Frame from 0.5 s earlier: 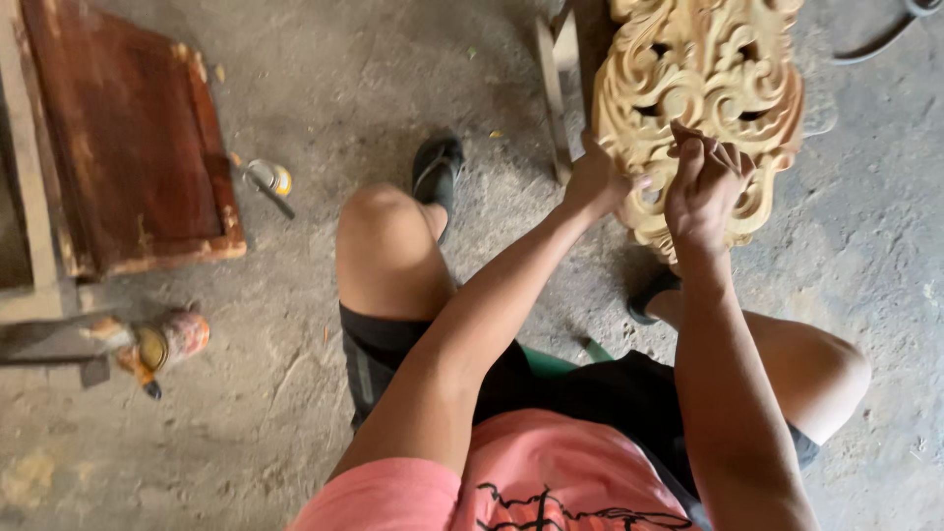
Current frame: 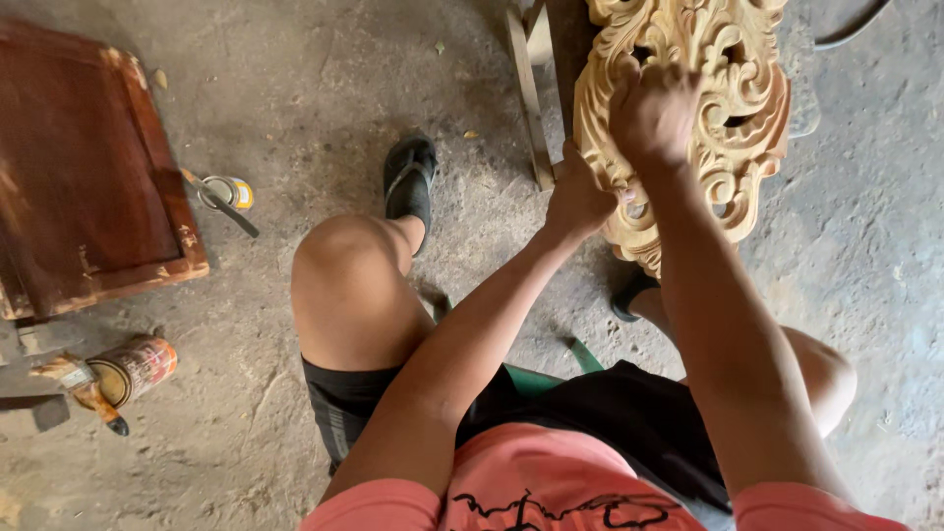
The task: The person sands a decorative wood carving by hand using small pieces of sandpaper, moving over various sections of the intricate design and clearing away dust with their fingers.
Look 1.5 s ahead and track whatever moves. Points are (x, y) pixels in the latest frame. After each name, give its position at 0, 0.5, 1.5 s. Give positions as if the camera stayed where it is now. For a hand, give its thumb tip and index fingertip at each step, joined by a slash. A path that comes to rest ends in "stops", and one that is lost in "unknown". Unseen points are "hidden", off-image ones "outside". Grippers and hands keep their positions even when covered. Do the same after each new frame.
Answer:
left hand: (629, 192)/(579, 149) (609, 199)/(578, 152) (625, 191)/(569, 147)
right hand: (642, 72)/(632, 94) (624, 77)/(632, 102) (580, 100)/(582, 96)

